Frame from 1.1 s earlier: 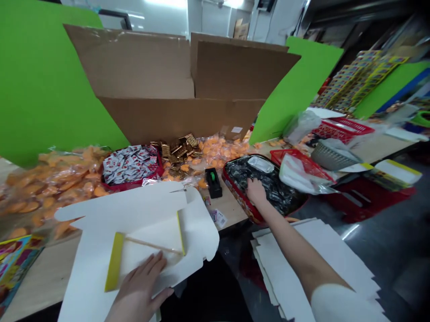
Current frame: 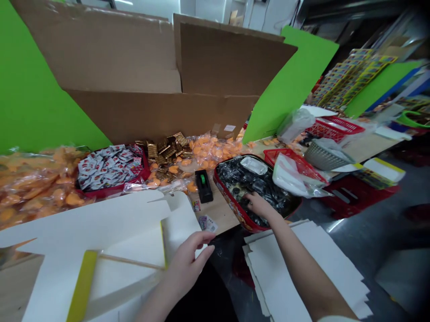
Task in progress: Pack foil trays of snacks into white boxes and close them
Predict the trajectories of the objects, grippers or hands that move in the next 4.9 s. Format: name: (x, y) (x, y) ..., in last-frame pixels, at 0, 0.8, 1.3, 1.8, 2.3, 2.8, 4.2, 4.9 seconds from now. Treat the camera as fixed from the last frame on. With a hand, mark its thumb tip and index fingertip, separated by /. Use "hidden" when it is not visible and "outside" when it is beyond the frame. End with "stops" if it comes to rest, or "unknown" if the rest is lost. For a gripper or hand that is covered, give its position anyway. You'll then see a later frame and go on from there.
small black disc in clear bag: (245, 199) (178, 239) (114, 283) (112, 283) (101, 274) (67, 266) (139, 267) (139, 267)
foil tray: (254, 165) (254, 165) (255, 153) (142, 261) (145, 258) (132, 264) (109, 271) (114, 275)
bagged orange snack piece: hidden hidden hidden hidden hidden hidden (195, 182) (139, 257)
left hand: (211, 243)/(215, 235) (176, 233)/(175, 229) (111, 278)/(118, 267) (106, 296)/(120, 265) (97, 285)/(111, 271) (64, 276)/(67, 259) (129, 298)/(126, 272) (130, 304)/(128, 273)
right hand: (251, 203)/(244, 196) (238, 180)/(236, 178) (254, 163)/(253, 164) (154, 254)/(156, 256) (161, 250)/(150, 250) (127, 282)/(121, 275) (200, 188)/(196, 182) (176, 221)/(172, 214)

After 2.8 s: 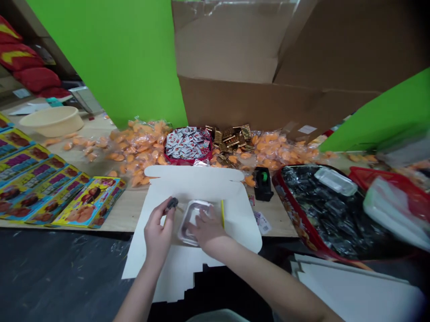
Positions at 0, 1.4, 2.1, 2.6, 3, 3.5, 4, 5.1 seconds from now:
white box with colorful printed outside: (193, 213) (193, 213) (193, 213) (193, 213) (193, 213) (193, 213) (193, 213) (207, 205)
small black disc in clear bag: (173, 203) (209, 226) stops
foil tray: (196, 222) (181, 219) (183, 224) (189, 220) (189, 220) (189, 220) (189, 220) (192, 217)
bagged orange snack piece: hidden (263, 176) (214, 218) stops
gold snack packet: hidden hidden hidden hidden (235, 154) (232, 186) (228, 233) (191, 215)
small red and white sachet: hidden hidden hidden hidden hidden (197, 146) (181, 150) hidden
left hand: (171, 208)/(169, 198) (197, 245)/(193, 226) (196, 250)/(194, 227) (141, 196)/(134, 187) (190, 156)/(193, 151) (196, 146)/(196, 147) (185, 147)/(186, 149) (172, 213)/(173, 200)
right hand: (196, 234)/(190, 226) (269, 183)/(264, 175) (246, 204)/(242, 197) (225, 165)/(221, 164) (236, 157)/(238, 155) unknown

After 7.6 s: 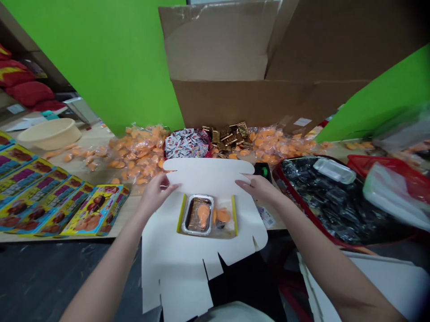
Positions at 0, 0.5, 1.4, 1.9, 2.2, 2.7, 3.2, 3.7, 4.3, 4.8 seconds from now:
white box with colorful printed outside: (208, 204) (211, 237) (206, 218) (207, 219) (205, 221) (203, 226) (213, 212) (217, 216) stops
left hand: (178, 188)/(173, 178) (184, 249)/(189, 224) (189, 220)/(185, 208) (176, 207)/(172, 199) (175, 208)/(176, 203) (190, 256)/(192, 224) (195, 230)/(209, 210) (200, 229)/(213, 212) (205, 231)/(215, 212) (204, 239)/(213, 233)
right hand: (237, 183)/(235, 185) (239, 245)/(235, 222) (234, 185)/(231, 190) (235, 218)/(232, 202) (233, 215)/(230, 201) (228, 218)/(216, 199) (259, 198)/(271, 185) (269, 178)/(269, 182) (276, 188)/(274, 192) (226, 228)/(227, 207)

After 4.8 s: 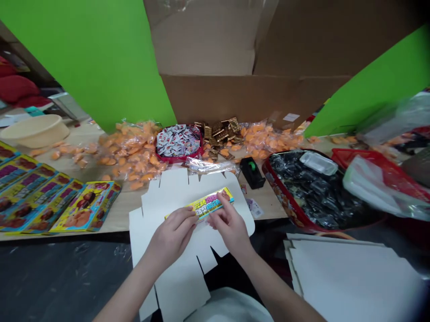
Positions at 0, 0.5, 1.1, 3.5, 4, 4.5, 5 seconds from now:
white box with colorful printed outside: (205, 207) (209, 204) (211, 204) (70, 203) stops
white box with colorful printed outside: hidden hidden hidden (192, 230) (224, 221) (221, 216) (223, 210)
left hand: (191, 226)/(199, 220) (192, 220)/(205, 207) (197, 221)/(198, 200) unknown
right hand: (212, 215)/(214, 196) (210, 218)/(214, 198) (224, 249)/(223, 233) (196, 182)/(195, 191) unknown

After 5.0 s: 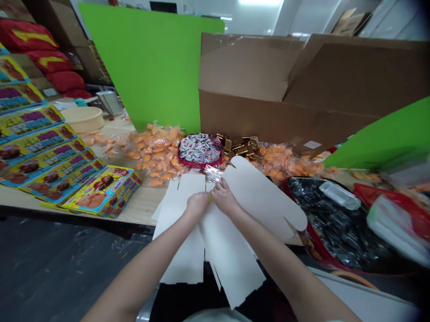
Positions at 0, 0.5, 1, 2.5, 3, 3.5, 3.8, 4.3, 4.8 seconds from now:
white box with colorful printed outside: (239, 224) (239, 225) (236, 221) (233, 213) (223, 216) (213, 218) (218, 214) (213, 217) (213, 212)
wrapped wooden sticks: hidden hidden hidden hidden (230, 175) (272, 164) (213, 219) (211, 215) (211, 215)
left hand: (209, 204)/(206, 201) (209, 259)/(222, 244) (217, 262)/(221, 244) (214, 244)/(218, 253) unknown
right hand: (215, 192)/(212, 196) (239, 243)/(234, 232) (253, 236)/(252, 237) (229, 249)/(227, 252) (251, 180)/(247, 177) (292, 192)/(290, 189) (226, 242)/(221, 238) (331, 192)/(325, 191) (334, 199)/(331, 202)

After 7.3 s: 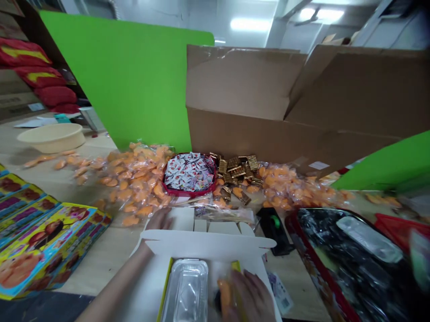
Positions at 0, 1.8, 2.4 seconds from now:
foil tray: (187, 291) (187, 291) (189, 316)
gold snack packet: hidden (237, 290) (190, 311)
left hand: (170, 218)/(172, 211) (158, 188)/(158, 194) (179, 290)/(184, 283)
right hand: (245, 303)/(242, 275) (253, 284)/(243, 270) (213, 301)/(204, 285)

